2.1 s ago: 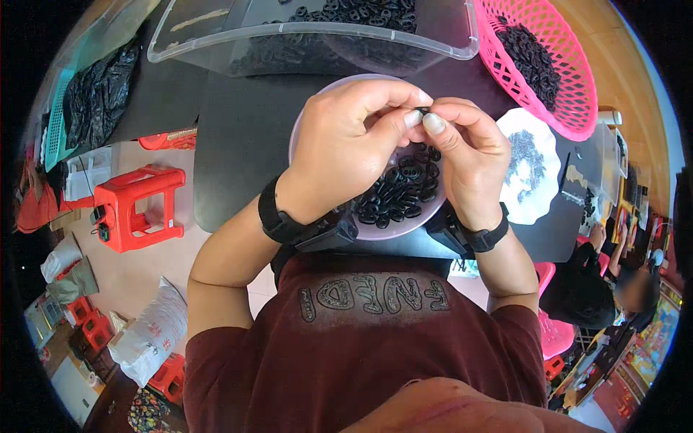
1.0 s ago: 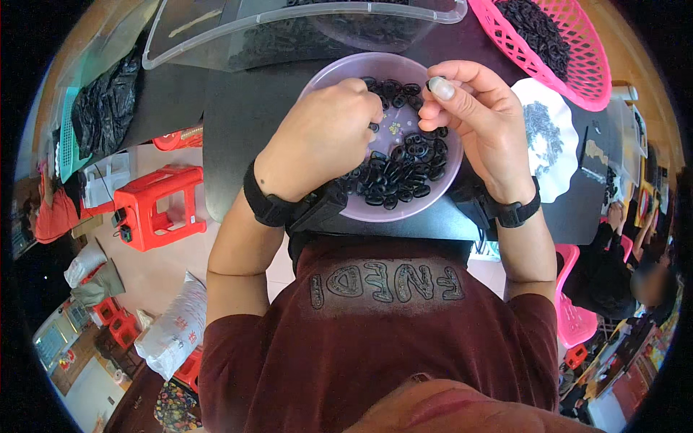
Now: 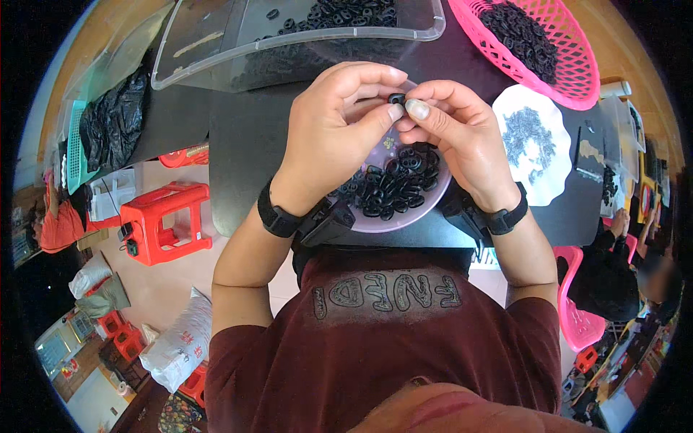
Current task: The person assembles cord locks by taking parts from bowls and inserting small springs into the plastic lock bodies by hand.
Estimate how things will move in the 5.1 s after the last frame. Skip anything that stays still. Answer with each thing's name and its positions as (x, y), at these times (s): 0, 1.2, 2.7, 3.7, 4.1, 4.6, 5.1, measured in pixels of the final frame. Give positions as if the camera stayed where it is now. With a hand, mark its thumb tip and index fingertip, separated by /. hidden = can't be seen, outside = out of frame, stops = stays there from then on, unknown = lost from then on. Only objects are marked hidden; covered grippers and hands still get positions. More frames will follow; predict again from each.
black plastic cord lock insert: (396, 99) (399, 100) (406, 105) (409, 109) (407, 113) stops
left hand: (395, 105)/(396, 76) (392, 106)/(409, 88) (393, 104)/(399, 96) (397, 112)/(399, 102) (395, 111)/(396, 104) (393, 110)/(387, 104) (389, 110)/(378, 104)
right hand: (423, 106)/(410, 93) (425, 105)/(412, 93) (426, 101)/(417, 90) (427, 100)/(418, 94) (423, 107)/(414, 100) (409, 128)/(410, 99) (411, 127)/(413, 106)

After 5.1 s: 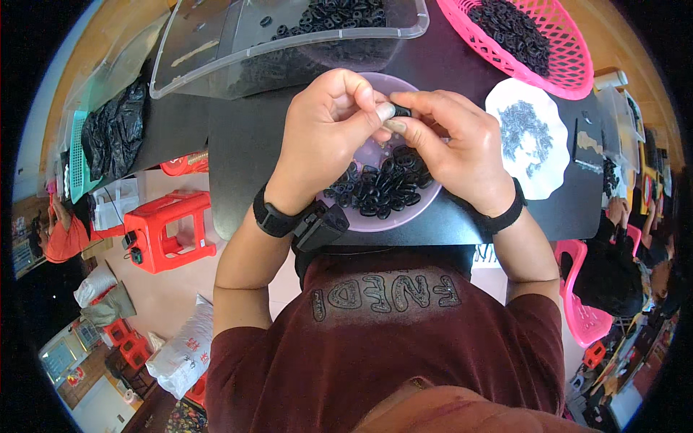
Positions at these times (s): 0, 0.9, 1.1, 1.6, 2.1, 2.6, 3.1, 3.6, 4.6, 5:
black plastic cord lock body: hidden hidden hidden hidden hidden hidden hidden (405, 113) (413, 104) (415, 97)
left hand: (382, 109)/(371, 104) (391, 109)/(390, 98) (394, 112)/(394, 102) (388, 105)/(385, 95) (388, 124)/(392, 111) (341, 160)/(340, 125) (357, 109)/(357, 96) (396, 120)/(391, 111) (404, 102)/(408, 91) (406, 97)/(409, 84)
right hand: (403, 124)/(405, 103) (546, 132)/(544, 128) (536, 147)/(534, 143) (534, 139)/(533, 137) (511, 119)/(500, 103) (428, 112)/(419, 102) (420, 104)/(411, 96) (420, 101)/(406, 97) (435, 99)/(417, 86) (432, 100)/(416, 87)

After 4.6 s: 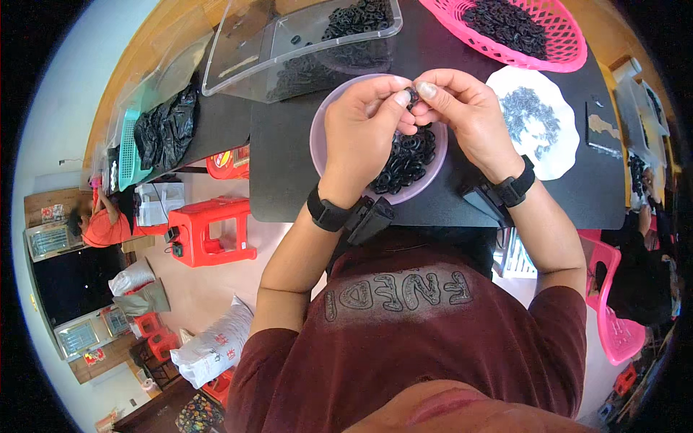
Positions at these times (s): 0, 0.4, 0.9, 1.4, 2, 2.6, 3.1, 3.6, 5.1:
left hand: (403, 93)/(407, 85) (405, 89)/(407, 80) (393, 94)/(396, 81) (388, 125)/(386, 114) (386, 126)/(392, 118) (404, 113)/(406, 96) (406, 114)/(406, 104) (403, 114)/(403, 103) (407, 97)/(392, 91)
right hand: (429, 88)/(415, 80) (427, 89)/(414, 81) (422, 93)/(408, 84) (426, 89)/(411, 81) (425, 91)/(413, 80) (428, 91)/(411, 83) (428, 92)/(415, 84) (424, 94)/(413, 88) (426, 110)/(421, 87)

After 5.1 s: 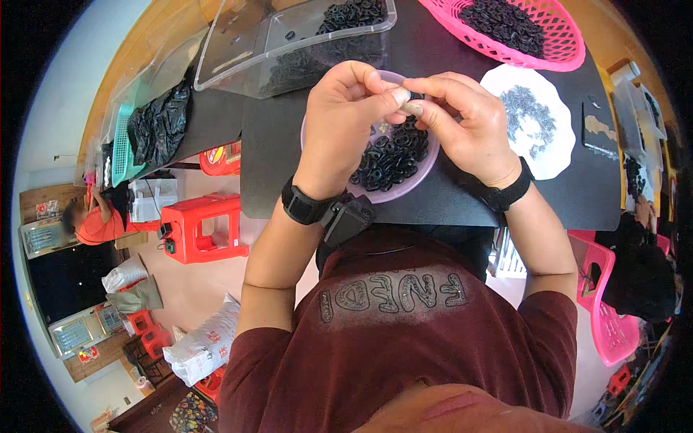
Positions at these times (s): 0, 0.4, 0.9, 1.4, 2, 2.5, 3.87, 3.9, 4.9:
left hand: (399, 92)/(384, 87) (382, 84)/(382, 74) (384, 125)/(386, 104) (422, 160)/(427, 141) outside/(430, 430) outside (348, 139)/(344, 134) (349, 138)/(346, 133) (390, 121)/(395, 104)
right hand: (418, 106)/(413, 83) (443, 76)/(440, 52) (544, 76)/(544, 63) (536, 119)/(533, 116) (536, 116)/(538, 114) (504, 163)/(504, 163) (454, 195)/(454, 186) (455, 195)/(454, 186) (417, 131)/(420, 115)

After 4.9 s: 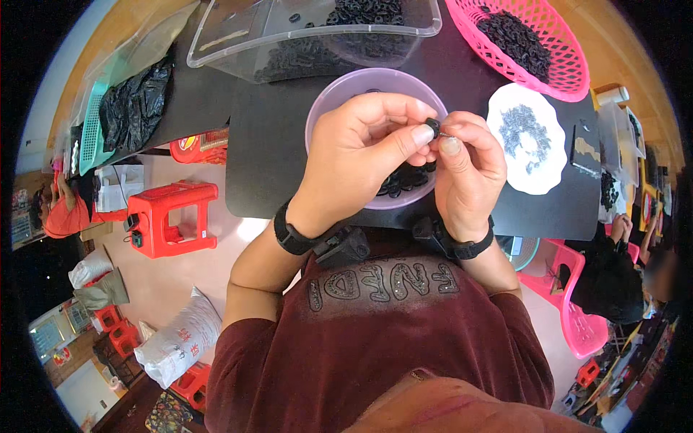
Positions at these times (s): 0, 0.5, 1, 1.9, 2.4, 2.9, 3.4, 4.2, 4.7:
black plastic cord lock body: (432, 127) (438, 128) (424, 122) (461, 121) (451, 126) (456, 121) (458, 121) (438, 129) (435, 122)
left hand: (420, 130)/(426, 111) (426, 132)/(431, 114) (412, 125)/(417, 107) (354, 145)/(353, 138) (360, 131)/(365, 125) (375, 141)/(383, 134) (383, 144)/(392, 136) (412, 136)/(417, 122) (397, 131)/(407, 125)
right hand: (444, 143)/(450, 128) (447, 143)/(453, 129) (441, 141)/(442, 118) (468, 127)/(461, 114) (457, 131)/(453, 111) (462, 124)/(452, 108) (462, 125)/(452, 105) (443, 136)/(434, 114) (440, 131)/(431, 108)

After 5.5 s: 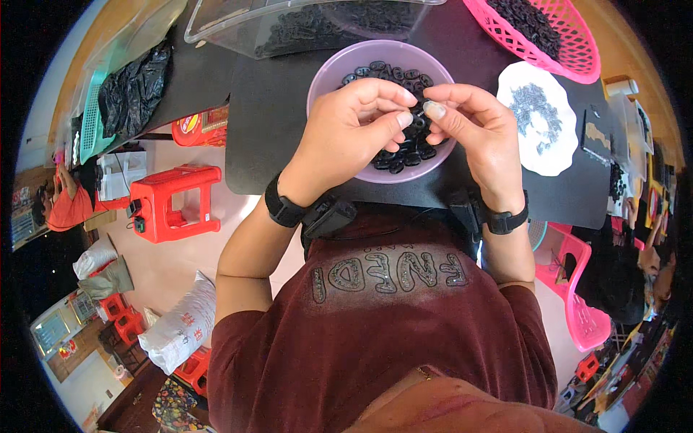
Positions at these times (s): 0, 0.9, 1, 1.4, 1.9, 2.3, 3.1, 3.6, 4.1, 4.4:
black plastic cord lock body: (426, 106) (416, 113) (414, 114) (414, 112) (420, 115) (419, 120) hidden hidden hidden hidden
left hand: (405, 118)/(409, 100) (403, 128)/(401, 117) (402, 127)/(400, 116) (397, 117)/(392, 111) (402, 113)/(392, 105) (397, 118)/(390, 110) (341, 112)/(339, 94) (324, 115)/(320, 102) (332, 125)/(331, 113) (339, 134)/(339, 122)
right hand: (436, 108)/(428, 91) (427, 115)/(420, 100) (426, 116)/(418, 102) (419, 126)/(415, 97) (417, 129)/(419, 91) (420, 130)/(420, 102) (569, 95)/(568, 88) (541, 121)/(536, 119) (556, 117)/(550, 107) (549, 123)/(547, 109)

